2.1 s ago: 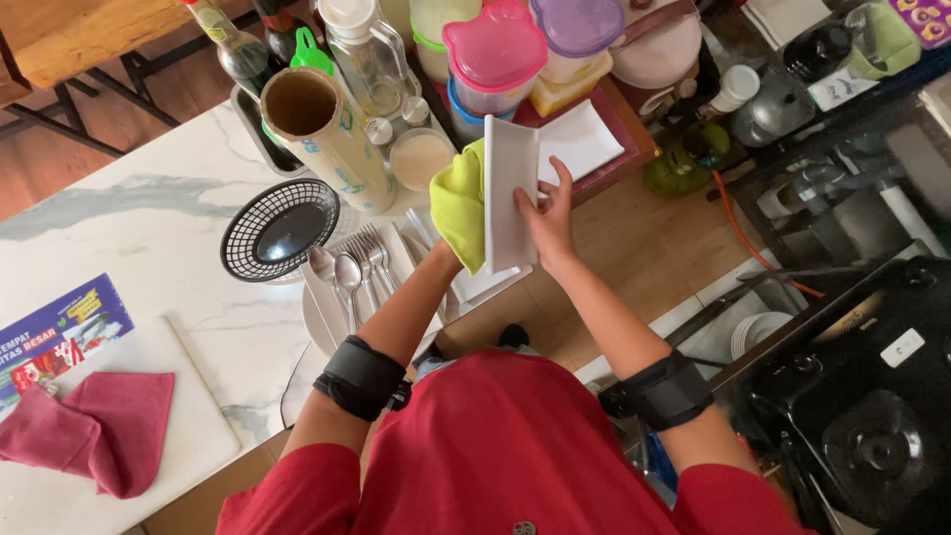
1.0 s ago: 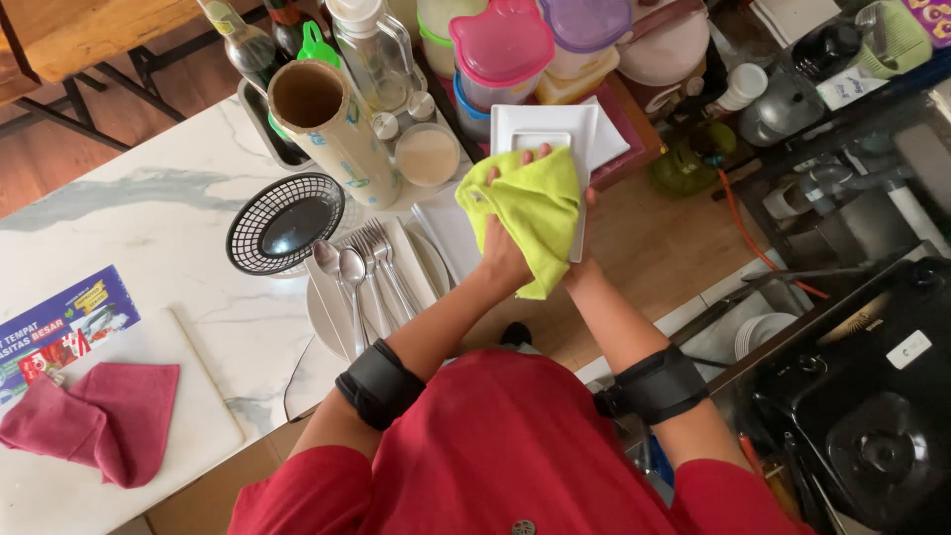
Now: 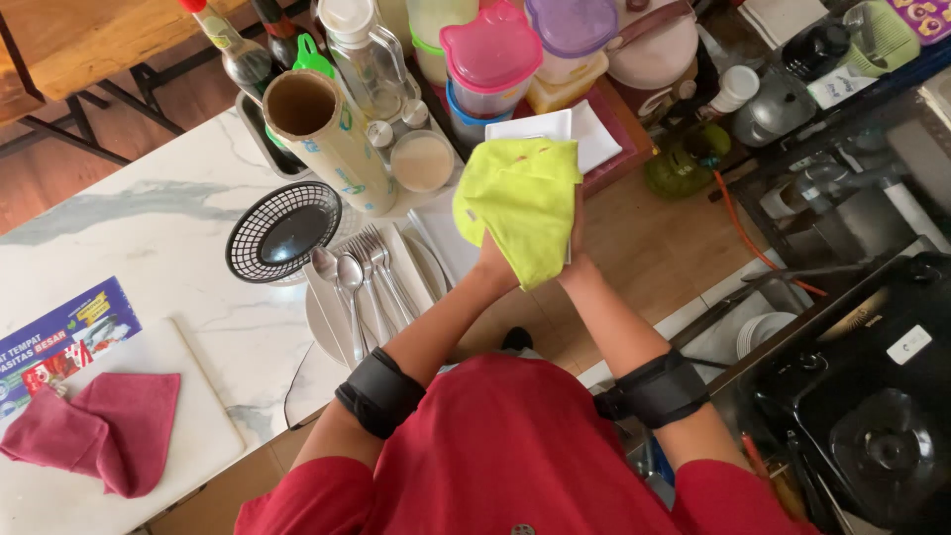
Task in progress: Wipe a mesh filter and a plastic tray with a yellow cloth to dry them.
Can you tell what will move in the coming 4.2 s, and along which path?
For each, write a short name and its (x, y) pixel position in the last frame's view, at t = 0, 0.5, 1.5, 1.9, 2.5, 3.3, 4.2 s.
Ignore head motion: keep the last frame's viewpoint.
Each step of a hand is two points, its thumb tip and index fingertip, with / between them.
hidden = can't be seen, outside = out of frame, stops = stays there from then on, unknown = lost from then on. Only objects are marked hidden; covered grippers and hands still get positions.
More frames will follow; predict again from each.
yellow cloth: (520, 201) (524, 209) (499, 179) (490, 171) (507, 178) (499, 181) (508, 188)
white rectangular tray: (530, 184) (539, 170) (526, 148) (526, 160) (530, 178) (529, 184) (551, 211)
left hand: (553, 240)/(552, 205) (565, 245)/(554, 185) (531, 237)/(528, 193) (526, 212)/(520, 170) (530, 199)/(530, 167) (531, 208)/(527, 176) (536, 227)/(540, 190)
right hand: (560, 184)/(528, 164) (590, 171)/(527, 160) (552, 133)/(493, 130) (538, 160)/(489, 149) (541, 176)/(493, 167) (541, 184)/(497, 177) (553, 200)/(564, 170)

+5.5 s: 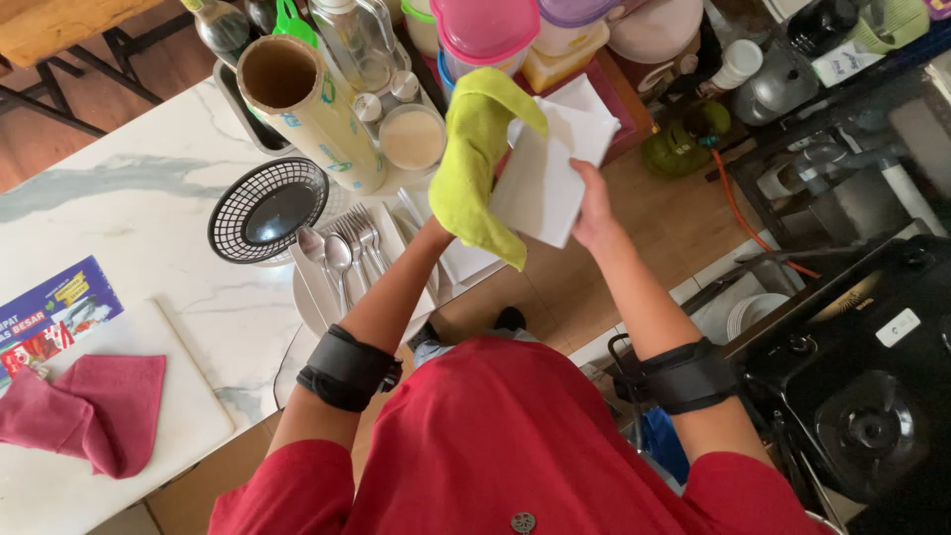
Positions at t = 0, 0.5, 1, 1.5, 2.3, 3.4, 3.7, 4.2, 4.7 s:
yellow cloth: (474, 160) (445, 176) (435, 181) (439, 178) (446, 191) (538, 196) (575, 196) (585, 209) (552, 232)
white rectangular tray: (551, 171) (576, 142) (570, 132) (574, 132) (570, 127) (572, 105) stops
white rectangular tray: (453, 233) (453, 233) (453, 233) (453, 233) (453, 233) (453, 233) (453, 233) (453, 233) (468, 187)
left hand: (508, 216)/(504, 163) (465, 219)/(455, 183) (451, 218)/(444, 192) (458, 214)/(452, 189) (463, 220)/(455, 189) (554, 234)/(588, 207) (570, 244)/(591, 236) (426, 192)/(417, 183) (436, 197)/(413, 184)
right hand: (573, 162)/(550, 155) (590, 143)/(595, 134) (584, 140)/(593, 141) (594, 145)/(607, 149) (583, 152)/(612, 144) (576, 191)/(544, 184) (574, 203)/(546, 194) (602, 225)/(581, 215) (540, 225)/(529, 214)

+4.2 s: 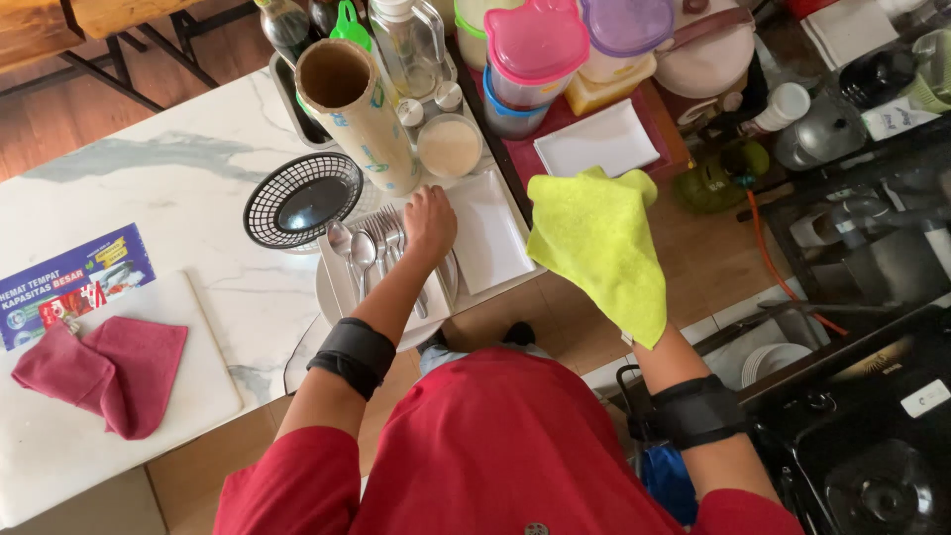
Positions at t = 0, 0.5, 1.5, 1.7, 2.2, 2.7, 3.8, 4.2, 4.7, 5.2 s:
yellow cloth: (602, 245) (566, 265) (584, 256) (562, 246) (619, 213) (510, 245) (525, 210) (510, 232) (543, 213) (546, 217)
white rectangular tray: (484, 232) (491, 237) (521, 217) (511, 194) (494, 194) (498, 198) (543, 214) (540, 203) (530, 206) (522, 213)
left hand: (447, 210)/(439, 200) (456, 215)/(435, 200) (488, 169)/(506, 172) (491, 177)/(520, 176) (487, 176)/(522, 179) (492, 181)/(518, 185) (503, 184)/(533, 186) (498, 162)/(530, 174) (523, 166)/(555, 167) (519, 178)/(552, 182)
right hand: (617, 263)/(598, 250) (555, 257)/(546, 245) (555, 258)/(551, 249) (557, 256)/(553, 247) (602, 283)/(597, 272) (606, 306)/(602, 292) (605, 308)/(602, 290) (600, 309)/(596, 288) (595, 315)/(590, 292) (577, 308)/(573, 282)

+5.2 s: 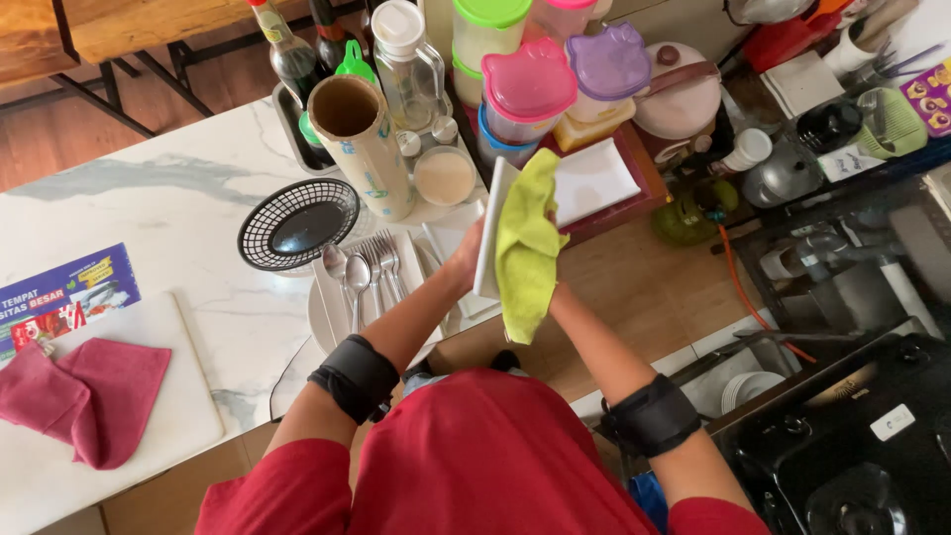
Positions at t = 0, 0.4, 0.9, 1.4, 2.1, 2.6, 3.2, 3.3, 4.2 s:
yellow cloth: (529, 241) (506, 244) (504, 246) (508, 256) (501, 270) (515, 247) (501, 272) (507, 267) (493, 272)
white rectangular tray: (498, 229) (477, 217) (476, 234) (467, 214) (470, 215) (489, 242) (483, 229) (487, 227) (456, 218)
left hand: (504, 204)/(535, 208) (478, 194)/(509, 199) (477, 203)/(514, 206) (436, 179)/(484, 184) (487, 198)/(459, 178) (493, 209)/(533, 229) (466, 189)/(517, 206) (471, 190)/(524, 205) (426, 176)/(488, 185)
right hand: (560, 329)/(556, 304) (468, 251)/(467, 225) (510, 222)/(482, 213) (507, 250)/(487, 241) (511, 257)/(515, 230) (511, 241)/(502, 225) (470, 308)/(465, 286) (469, 307)/(465, 283) (506, 260)/(486, 269)

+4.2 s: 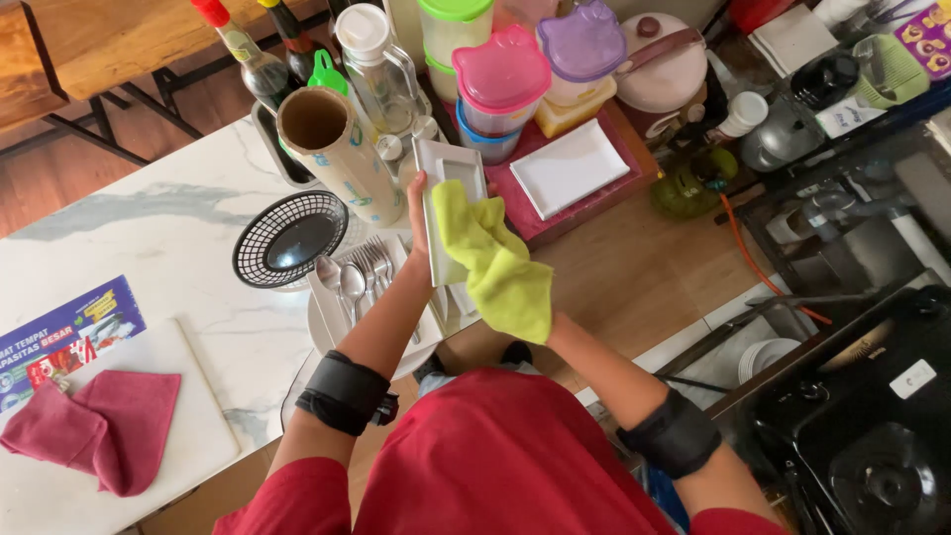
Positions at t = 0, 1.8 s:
white rectangular tray: (452, 211) (549, 175)
left hand: (417, 172)/(481, 176) (580, 209)/(557, 135)

